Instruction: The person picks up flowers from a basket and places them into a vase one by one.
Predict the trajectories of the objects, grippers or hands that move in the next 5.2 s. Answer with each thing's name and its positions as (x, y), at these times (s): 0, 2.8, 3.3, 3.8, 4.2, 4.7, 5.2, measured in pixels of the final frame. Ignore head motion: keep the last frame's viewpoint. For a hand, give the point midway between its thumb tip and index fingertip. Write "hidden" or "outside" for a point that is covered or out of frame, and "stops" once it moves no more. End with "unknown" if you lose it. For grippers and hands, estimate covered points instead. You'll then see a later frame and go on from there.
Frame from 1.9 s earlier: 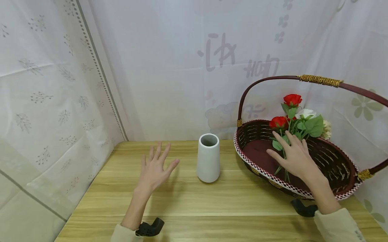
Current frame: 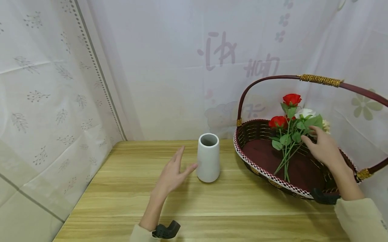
cream sunflower with stem: (323, 129) (323, 129) (318, 132) (314, 134) (313, 130) (315, 126) (315, 121)
left hand: (185, 155) (204, 153) stops

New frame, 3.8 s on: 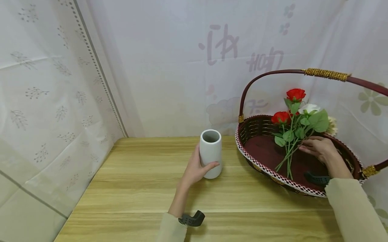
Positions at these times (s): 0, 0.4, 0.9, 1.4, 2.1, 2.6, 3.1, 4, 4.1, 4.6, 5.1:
cream sunflower with stem: (319, 131) (319, 127) (321, 123) (322, 118) (320, 112) (310, 108) (297, 110) (278, 111) (275, 110) (265, 108) (255, 102)
right hand: (305, 139) (306, 135) (306, 129) (308, 126) (308, 119) (300, 116) (286, 119) (268, 123) (266, 123) (258, 123) (248, 118)

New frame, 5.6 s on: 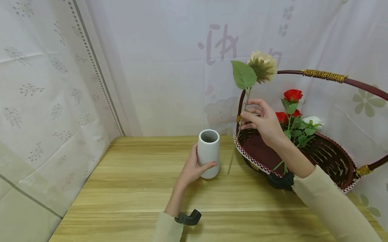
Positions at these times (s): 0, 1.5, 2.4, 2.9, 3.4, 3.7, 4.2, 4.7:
cream sunflower with stem: (249, 91) (220, 62) (199, 71) (195, 82) (193, 90) (191, 96) (188, 105) (186, 110)
right hand: (240, 108) (213, 73) (197, 87) (194, 97) (192, 104) (192, 111) (190, 119) (191, 124)

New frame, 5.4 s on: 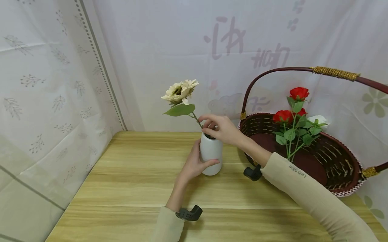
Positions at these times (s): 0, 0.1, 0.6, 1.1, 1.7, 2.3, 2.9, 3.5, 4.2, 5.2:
cream sunflower with stem: (192, 112) (192, 113) (193, 115) (195, 117) (197, 119) stops
right hand: (195, 126) (196, 126) (196, 128) (198, 130) (199, 132) (201, 129) (208, 126) (215, 129) (231, 129) (260, 123)

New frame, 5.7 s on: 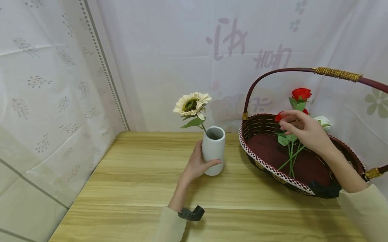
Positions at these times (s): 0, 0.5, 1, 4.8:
right hand: (277, 120) (294, 118) (305, 123) unknown

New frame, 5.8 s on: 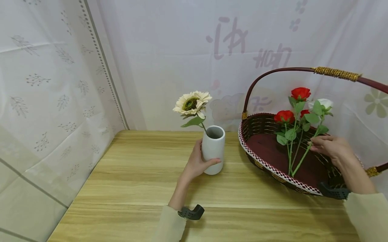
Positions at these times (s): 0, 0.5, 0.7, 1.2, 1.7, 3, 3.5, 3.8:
white rose with stem: (317, 129) (315, 119) (313, 116) (304, 114) (295, 117) (260, 112) (253, 97) (248, 86)
right hand: (308, 138) (306, 130) (305, 128) (297, 128) (288, 132) (255, 129) (247, 114) (242, 104)

